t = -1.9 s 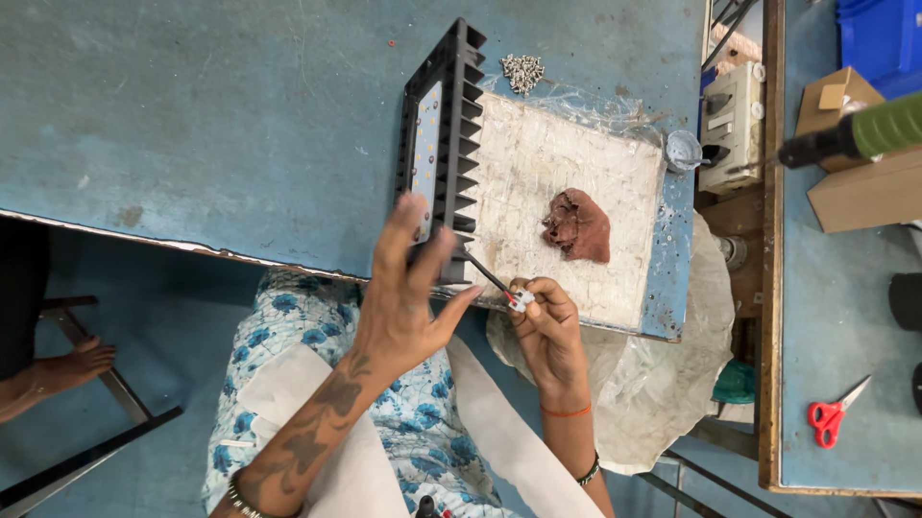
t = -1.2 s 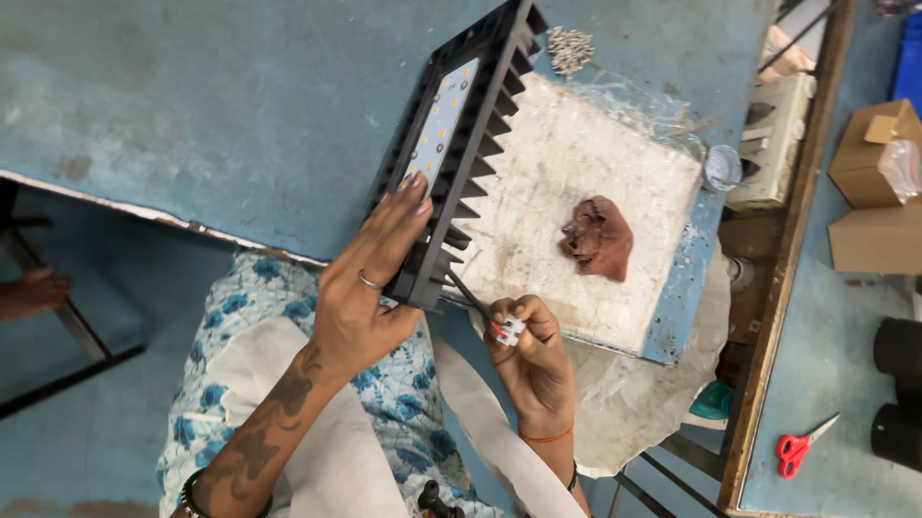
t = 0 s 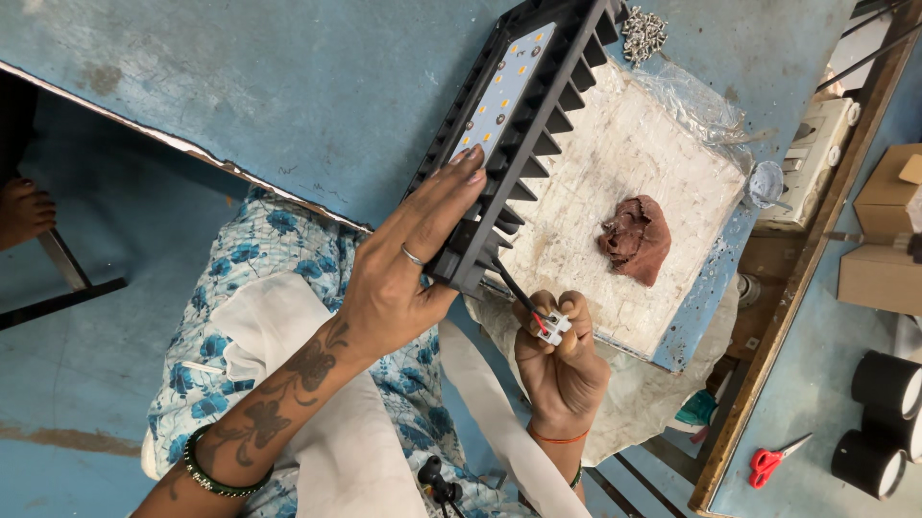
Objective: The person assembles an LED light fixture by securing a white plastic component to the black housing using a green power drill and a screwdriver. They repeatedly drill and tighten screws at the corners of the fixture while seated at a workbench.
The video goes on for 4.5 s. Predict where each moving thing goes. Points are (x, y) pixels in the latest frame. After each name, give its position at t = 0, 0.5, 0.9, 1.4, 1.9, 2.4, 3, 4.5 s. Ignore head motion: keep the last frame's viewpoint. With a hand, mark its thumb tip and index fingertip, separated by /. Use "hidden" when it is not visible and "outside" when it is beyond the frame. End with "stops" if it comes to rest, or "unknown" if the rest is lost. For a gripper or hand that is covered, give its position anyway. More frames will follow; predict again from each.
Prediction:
black LED light fixture: (514, 129) (517, 134) (530, 163) (556, 175) (536, 166) (541, 170) (545, 175) (534, 158)
small white terminal connector: (552, 327) (551, 327) (543, 294) (547, 291) (541, 292) (536, 293) hidden hidden
green power drill: outside outside outside outside outside outside outside (836, 324)
left hand: (482, 256)/(476, 177) (486, 256)/(485, 192) (493, 276)/(541, 247) (468, 304)/(542, 243) (521, 301)/(527, 269) (533, 308)/(525, 278) (525, 300)/(521, 287) (525, 280)/(524, 269)
right hand: (571, 339)/(569, 314) (569, 336)/(567, 314) (548, 299)/(554, 281) (550, 296)/(559, 277) (552, 305)/(566, 283) outside outside (880, 431)/(768, 297)

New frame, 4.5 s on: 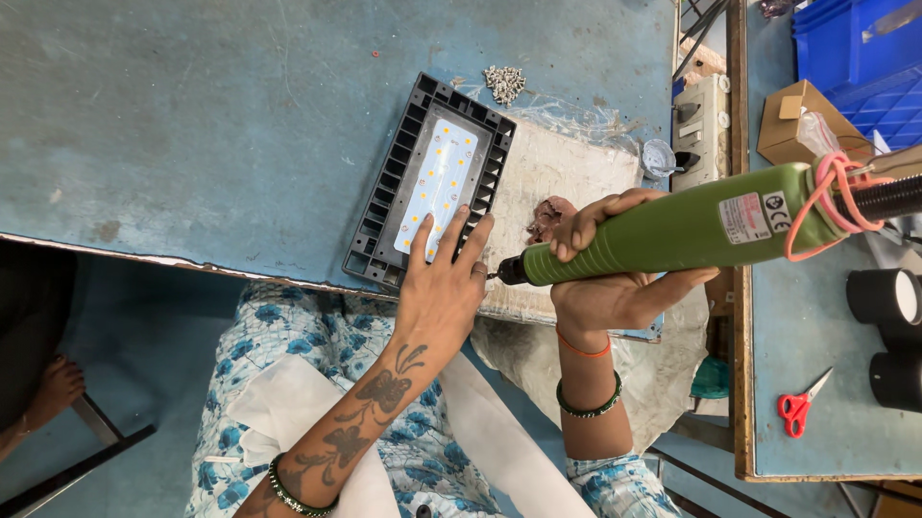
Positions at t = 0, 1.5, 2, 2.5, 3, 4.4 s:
green power drill: (691, 227) (734, 252) (737, 249) (743, 252) (729, 250) (734, 263)
left hand: (471, 284)/(469, 277) (481, 287)/(476, 274) (484, 296)/(470, 267) (490, 297)/(470, 266) (490, 297)/(469, 273) (465, 294)/(471, 280)
right hand: (723, 284)/(617, 220) (754, 314)/(639, 242) (749, 313)/(639, 242) (746, 315)/(640, 245) (735, 314)/(625, 243) (723, 325)/(624, 249)

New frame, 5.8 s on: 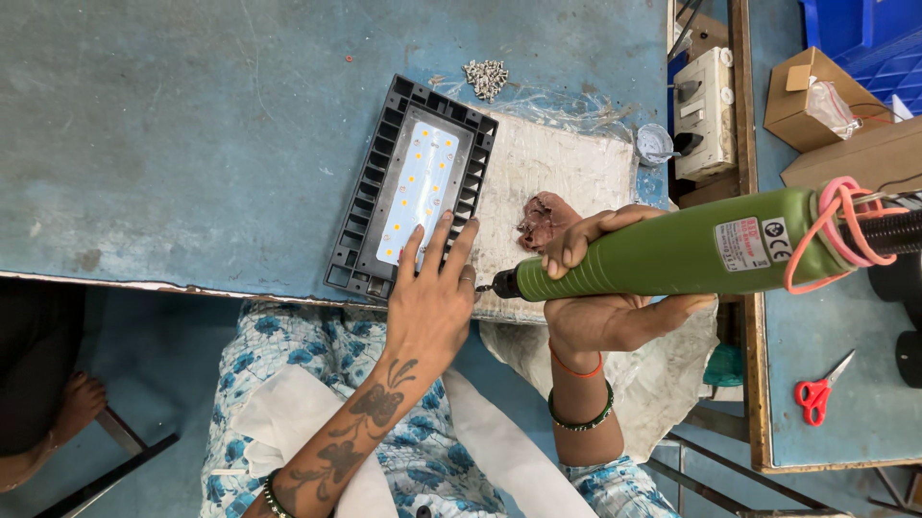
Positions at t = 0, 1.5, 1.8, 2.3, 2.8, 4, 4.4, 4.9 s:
green power drill: (674, 250) (683, 241) (676, 239) (659, 226) (649, 234) (690, 250) (686, 251) (679, 251)
right hand: (720, 312)/(610, 239) (736, 320)/(620, 244) (723, 314)/(611, 243) (696, 294)/(599, 237) (684, 296)/(587, 239) (726, 310)/(625, 242) stops

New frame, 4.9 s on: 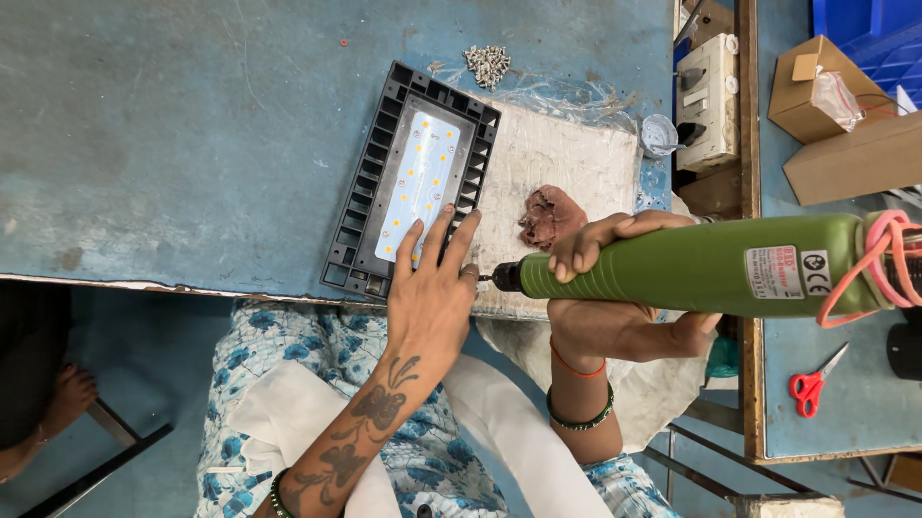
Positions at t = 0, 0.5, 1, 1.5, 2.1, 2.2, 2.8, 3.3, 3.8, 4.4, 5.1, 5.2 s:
black LED light fixture: (413, 184) (415, 184) (415, 187) (418, 198) (422, 187) (423, 186) (419, 182) (416, 179) (415, 186) (388, 182) (302, 146) (295, 140)
small white terminal connector: hidden hidden hidden hidden (488, 293) (489, 292) (494, 283) (492, 284) (492, 279) (483, 280) (437, 269) (435, 264)
green power drill: (696, 266) (655, 248) (664, 266) outside (886, 233) stops
left hand: (459, 290)/(462, 281) (463, 285)/(461, 283) (464, 289)/(462, 284) (456, 308)/(467, 285) (457, 300)/(469, 280) (457, 300)/(469, 280) (458, 295)/(471, 273) (460, 298)/(463, 276) (453, 302)/(468, 271) (434, 295)/(413, 240) (279, 219)/(231, 185) (269, 214)/(223, 183)
right hand: (728, 322)/(625, 244) (690, 302)/(592, 239) (687, 310)/(587, 243) (830, 332)/(857, 255) (489, 306)/(486, 278) (489, 305)/(487, 277) (491, 299)/(493, 269) (490, 299)/(490, 270) (488, 295)/(490, 264) (477, 296)/(480, 267) (436, 279)/(439, 251) (435, 275)/(438, 247)

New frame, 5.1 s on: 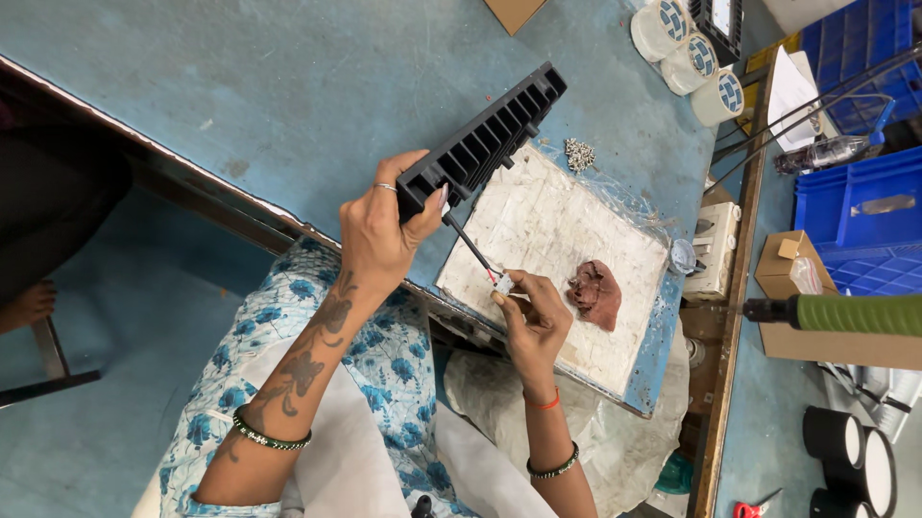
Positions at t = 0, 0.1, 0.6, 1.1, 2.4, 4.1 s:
black LED light fixture: (475, 147) (472, 141) (483, 162) (499, 182) (499, 182) hidden
small white terminal connector: (503, 285) (500, 281) (514, 274) (540, 280) (532, 278) hidden
left hand: (446, 187)/(419, 152) (440, 181)/(413, 148) (484, 247)/(496, 234) (524, 273)/(532, 256) (514, 268)/(514, 269) (487, 385)/(496, 375)
right hand: (498, 293)/(510, 271) (496, 290)/(508, 268) (508, 286)/(521, 264) (536, 292)/(549, 267) (528, 292)/(539, 268) (647, 497)/(646, 486)

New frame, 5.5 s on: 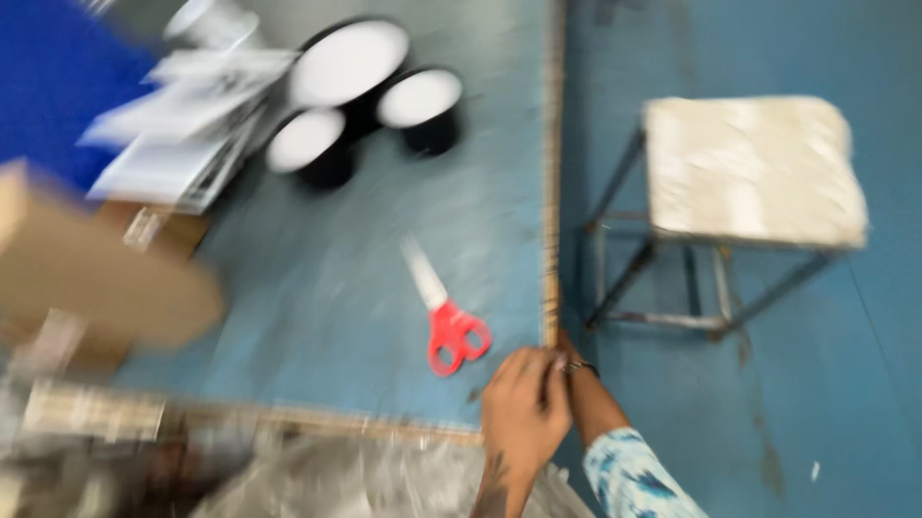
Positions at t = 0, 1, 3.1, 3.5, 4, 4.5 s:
small green screwdriver: hidden hidden (448, 487) outside outside outside
left hand: (555, 366)/(556, 358) (559, 386)/(561, 381) outside outside outside outside
right hand: (565, 306)/(547, 298) (509, 214)/(507, 198) (432, 457)/(431, 430) outside outside outside

